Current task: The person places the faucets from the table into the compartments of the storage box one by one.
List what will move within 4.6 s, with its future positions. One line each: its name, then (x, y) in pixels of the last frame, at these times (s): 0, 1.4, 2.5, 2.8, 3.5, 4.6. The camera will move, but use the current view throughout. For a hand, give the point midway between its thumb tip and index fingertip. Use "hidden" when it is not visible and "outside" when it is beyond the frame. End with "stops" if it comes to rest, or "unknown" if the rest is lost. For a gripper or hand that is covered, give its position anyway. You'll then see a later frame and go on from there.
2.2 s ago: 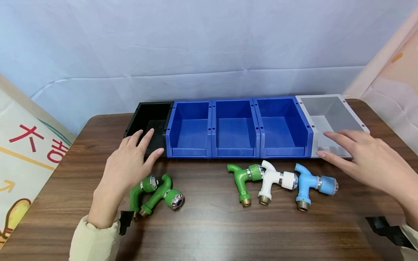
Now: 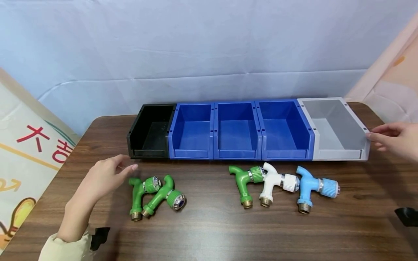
green faucet with chrome cap: (140, 188) (143, 181) (145, 179) (145, 179) (145, 179) (142, 160)
left hand: (140, 163) (146, 174) (140, 193) (140, 195) (138, 193) (137, 177)

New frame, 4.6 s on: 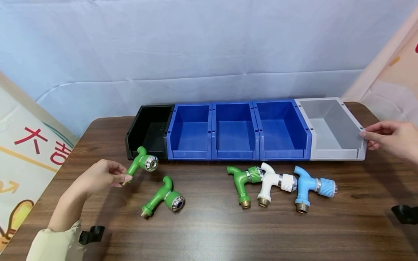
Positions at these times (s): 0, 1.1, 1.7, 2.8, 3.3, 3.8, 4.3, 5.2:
green faucet with chrome cap: (140, 161) (144, 139) (146, 132) (152, 128) (155, 131) stops
left hand: (136, 178) (143, 155) (147, 147) (154, 142) stops

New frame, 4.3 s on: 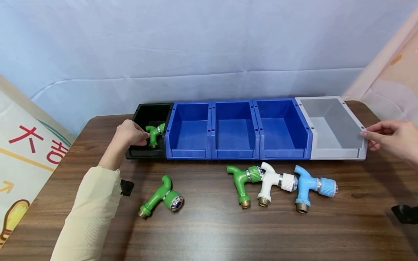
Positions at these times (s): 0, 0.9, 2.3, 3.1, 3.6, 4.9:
left hand: (153, 137) (154, 138) (153, 166) (156, 184) (155, 196) (155, 210)

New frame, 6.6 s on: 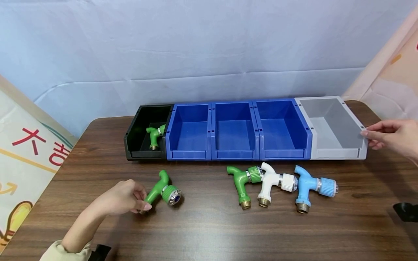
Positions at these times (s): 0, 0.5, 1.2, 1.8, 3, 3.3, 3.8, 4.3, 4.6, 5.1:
green faucet with chrome cap: (161, 188) (159, 181) (160, 175) (166, 167) (176, 146) (179, 140) (182, 132) (185, 125) (187, 121) (188, 120)
left hand: (154, 207) (153, 201) (155, 196) (161, 187) (174, 165) (177, 160) (182, 152) (186, 144) (189, 138) (191, 137)

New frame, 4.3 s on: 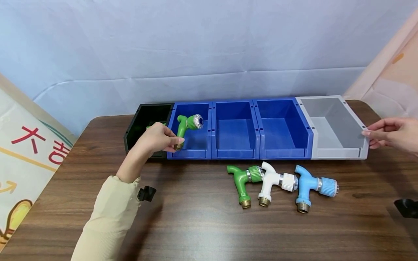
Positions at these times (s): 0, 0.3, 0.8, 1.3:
left hand: (186, 143) (189, 137) (192, 136) (192, 130)

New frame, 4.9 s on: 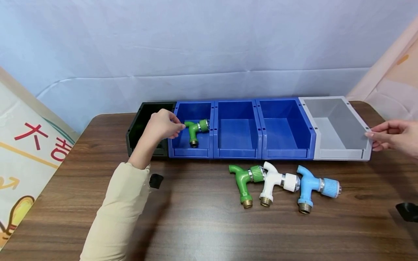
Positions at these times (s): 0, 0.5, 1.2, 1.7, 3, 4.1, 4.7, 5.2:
left hand: (187, 128) (164, 127) (137, 133) (132, 134) stops
right hand: (372, 132) (372, 132) (371, 133) (371, 133) (374, 133) (362, 150) (346, 172) (339, 182)

